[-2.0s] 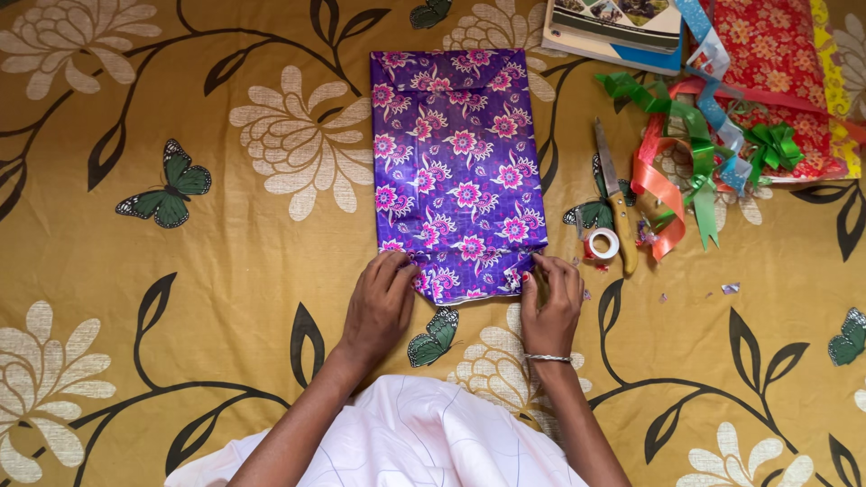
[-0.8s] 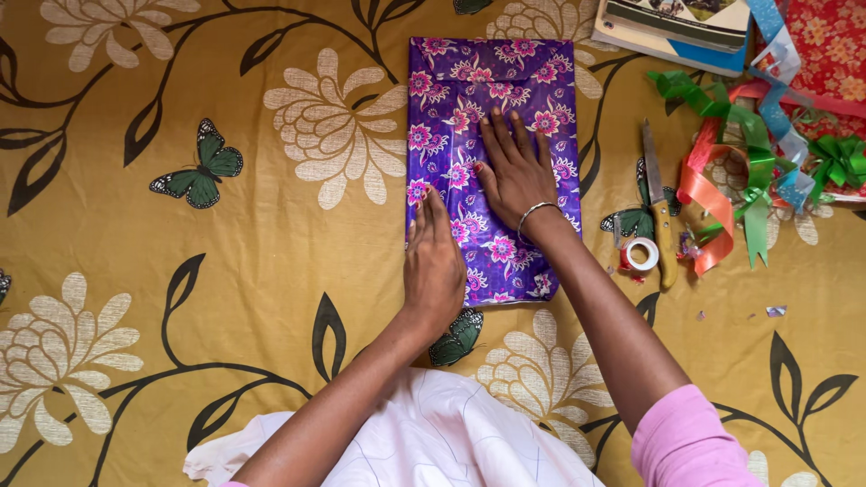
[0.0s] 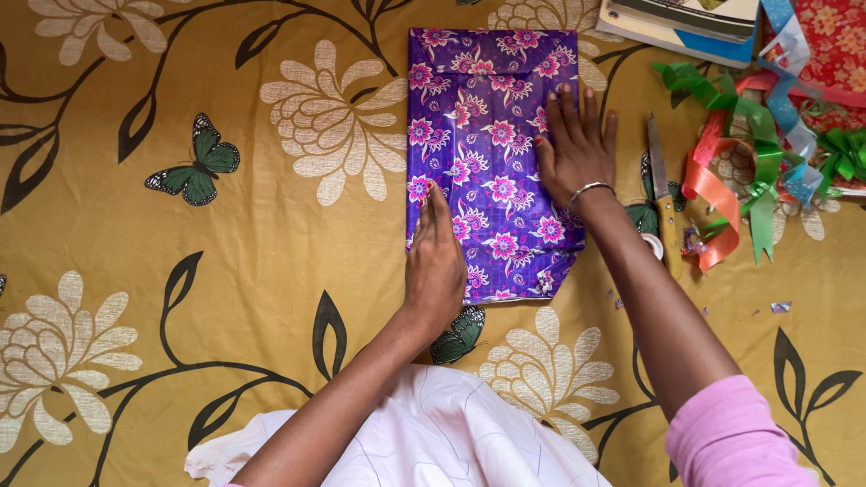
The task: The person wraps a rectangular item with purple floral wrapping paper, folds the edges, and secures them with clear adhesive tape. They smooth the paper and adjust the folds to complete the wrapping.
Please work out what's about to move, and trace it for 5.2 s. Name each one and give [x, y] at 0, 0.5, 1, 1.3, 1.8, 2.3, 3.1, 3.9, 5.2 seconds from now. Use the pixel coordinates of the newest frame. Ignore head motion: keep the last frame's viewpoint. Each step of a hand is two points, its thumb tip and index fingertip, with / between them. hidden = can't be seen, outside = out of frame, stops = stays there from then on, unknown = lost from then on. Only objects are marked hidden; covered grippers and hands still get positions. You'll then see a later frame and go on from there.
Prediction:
left hand: [443, 247]/[427, 186] [443, 250]/[421, 186] [446, 238]/[418, 181] [445, 240]/[419, 180] [466, 230]/[443, 184] [442, 134]/[443, 90] [445, 209]/[453, 167] [455, 264]/[455, 174] [450, 253]/[458, 177]
right hand: [539, 138]/[552, 92] [461, 164]/[459, 113] [447, 203]/[452, 162] [462, 207]/[463, 170] [461, 210]/[449, 179] [468, 208]/[450, 187] [478, 203]/[458, 199] [473, 226]/[459, 210] [451, 256]/[457, 240]

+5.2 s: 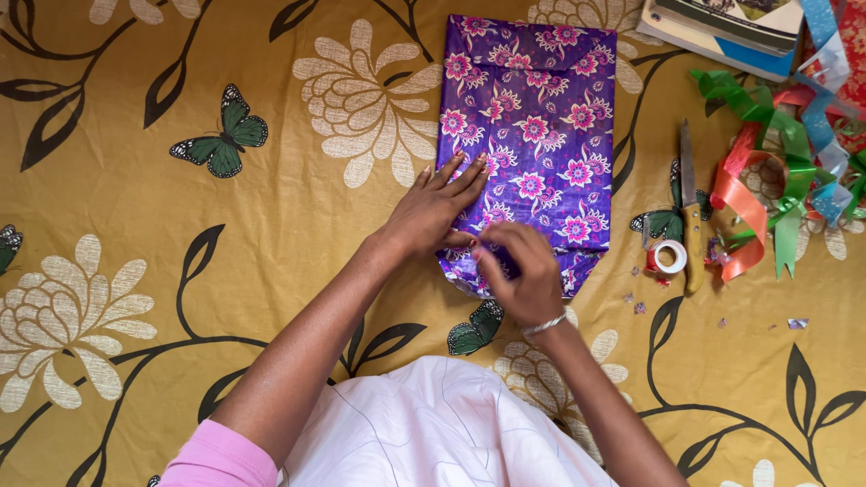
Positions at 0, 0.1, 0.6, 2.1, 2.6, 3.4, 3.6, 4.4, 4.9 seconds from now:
left hand: [472, 249]/[487, 172] [470, 248]/[488, 172] [473, 250]/[488, 170] [466, 254]/[471, 232] [468, 242]/[472, 227] [468, 241]/[470, 233] [466, 246]/[465, 237] [470, 282]/[469, 252] [464, 305]/[465, 279]
right hand: [478, 252]/[485, 236] [445, 287]/[473, 260] [461, 266]/[485, 255] [473, 277]/[469, 267] [490, 307]/[464, 282] [571, 285]/[600, 261] [565, 287]/[583, 269] [564, 315]/[566, 271] [564, 306]/[565, 292]

